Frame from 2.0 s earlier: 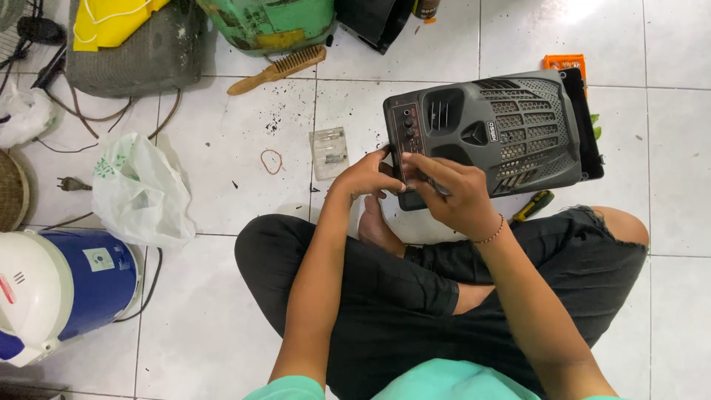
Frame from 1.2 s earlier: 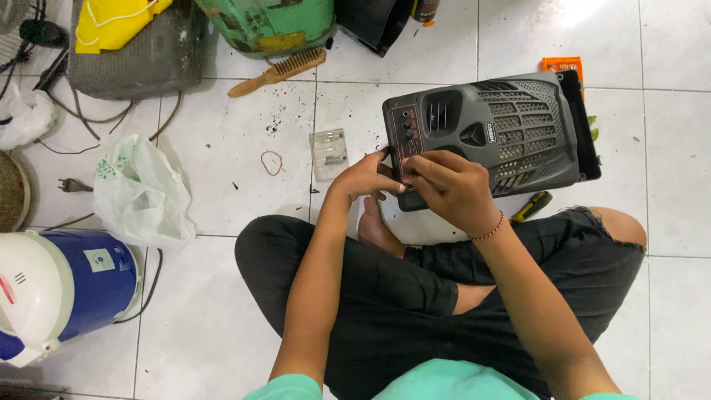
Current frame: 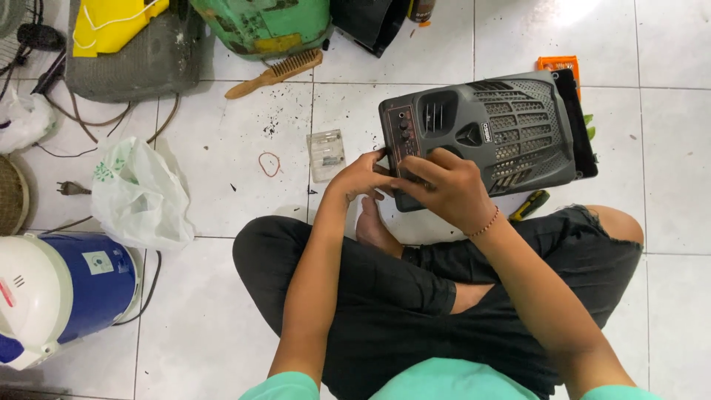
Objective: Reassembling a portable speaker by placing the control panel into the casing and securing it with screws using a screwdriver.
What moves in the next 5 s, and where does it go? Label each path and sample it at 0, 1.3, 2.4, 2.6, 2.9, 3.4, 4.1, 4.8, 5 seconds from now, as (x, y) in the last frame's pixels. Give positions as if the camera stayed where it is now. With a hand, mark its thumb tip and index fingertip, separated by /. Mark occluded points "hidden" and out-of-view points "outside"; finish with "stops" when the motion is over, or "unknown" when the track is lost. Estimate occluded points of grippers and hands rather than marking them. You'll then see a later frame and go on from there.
black-handled screwdriver: (420, 180) hidden hidden (427, 175) hidden hidden hidden (432, 170) (473, 153)
right hand: (402, 176)/(402, 161) (408, 183)/(398, 164) (410, 182)/(400, 166) (406, 171)/(410, 153) (410, 178)/(390, 164) (415, 168)/(401, 143) (409, 174)/(396, 159) (410, 172)/(416, 156) (485, 134)/(490, 139)

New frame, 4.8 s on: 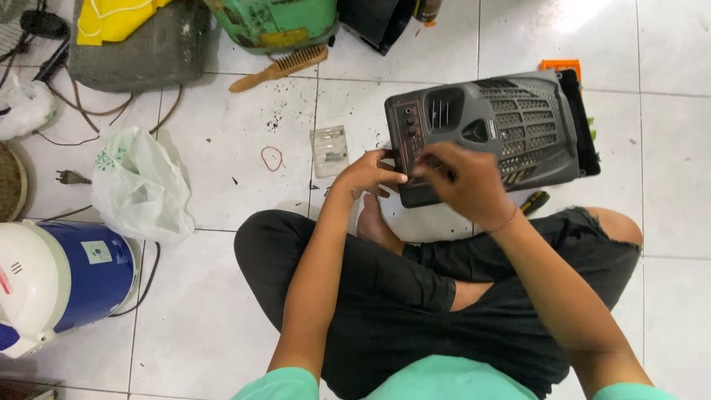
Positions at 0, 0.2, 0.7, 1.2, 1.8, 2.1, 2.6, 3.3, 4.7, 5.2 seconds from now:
black-handled screwdriver: (438, 168) (478, 152) (462, 155) (439, 177) (425, 182) hidden hidden hidden hidden hidden
right hand: (415, 170)/(423, 154) (491, 134)/(496, 139) (471, 166)/(468, 148) (451, 180)/(441, 173) (447, 173)/(438, 177) (428, 179)/(432, 186) (412, 171)/(416, 178) (412, 170)/(418, 174) (419, 174)/(421, 176) (411, 179)/(415, 177)

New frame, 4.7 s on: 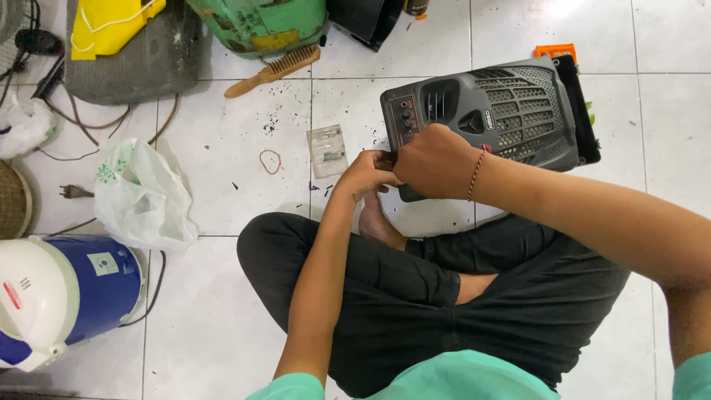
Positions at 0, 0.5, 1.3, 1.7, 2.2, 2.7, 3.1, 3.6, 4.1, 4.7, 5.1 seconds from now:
gray speaker front casing with grille: (479, 126) (483, 125) (481, 127) (481, 125) (475, 127) (476, 135) (459, 131) (458, 131) (460, 129) (465, 130) (468, 123)
black-handled screwdriver: hidden hidden hidden hidden (647, 106) (610, 198) (581, 186) stops
green cloth: (590, 112) (590, 112) (590, 112) (590, 112) (590, 112) (590, 112) (590, 112) (671, 131) (654, 102) (598, 110) (583, 132)
left hand: (401, 184)/(398, 161) (404, 177)/(400, 160) (401, 179)/(395, 160) (406, 180)/(399, 162) (398, 176)/(393, 163) (393, 164)/(389, 157) (398, 121)/(370, 137) (389, 133)/(383, 140) (395, 136)/(385, 138) (400, 139)/(392, 140) (404, 145)/(395, 130)
right hand: (418, 166)/(420, 168) (409, 172)/(413, 170) (411, 171)/(415, 171) (415, 161)/(433, 161) (658, 124)/(646, 111) (607, 205)/(600, 201) (569, 148)/(604, 100) (675, 149)/(698, 145) (633, 106)/(698, 59) (581, 118)/(597, 101) (593, 125)/(572, 120)

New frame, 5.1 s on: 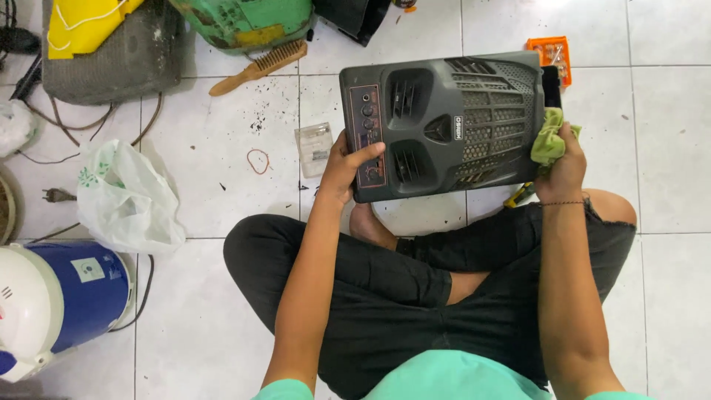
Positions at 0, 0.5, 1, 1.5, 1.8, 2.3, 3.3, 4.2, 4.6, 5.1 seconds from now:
gray speaker front casing with grille: (444, 126) (468, 93) (453, 78) (407, 67) (413, 74) (411, 76) (441, 95) (460, 96) (472, 117) (479, 122)
green cloth: (551, 138) (449, 159) (430, 178) (475, 71) (415, 114) (387, 155) (487, 100) (577, 152) (602, 167) (602, 167)
left hand: (378, 150)/(371, 133) (407, 165)/(380, 133) (396, 166)/(364, 135) (361, 155)/(335, 123) (365, 160)/(334, 127) (360, 155)/(334, 128) (385, 171)/(362, 135) (372, 147)/(373, 130) (396, 139)/(382, 115) (401, 137)/(394, 114)
right hand: (570, 126)/(550, 120) (432, 179)/(435, 180) (420, 191)/(412, 172) (468, 89)/(478, 69) (411, 141)/(419, 122) (393, 186)/(375, 174) (507, 117)/(499, 74) (596, 98)/(568, 85) (561, 149)/(573, 130) (570, 152)/(573, 139)

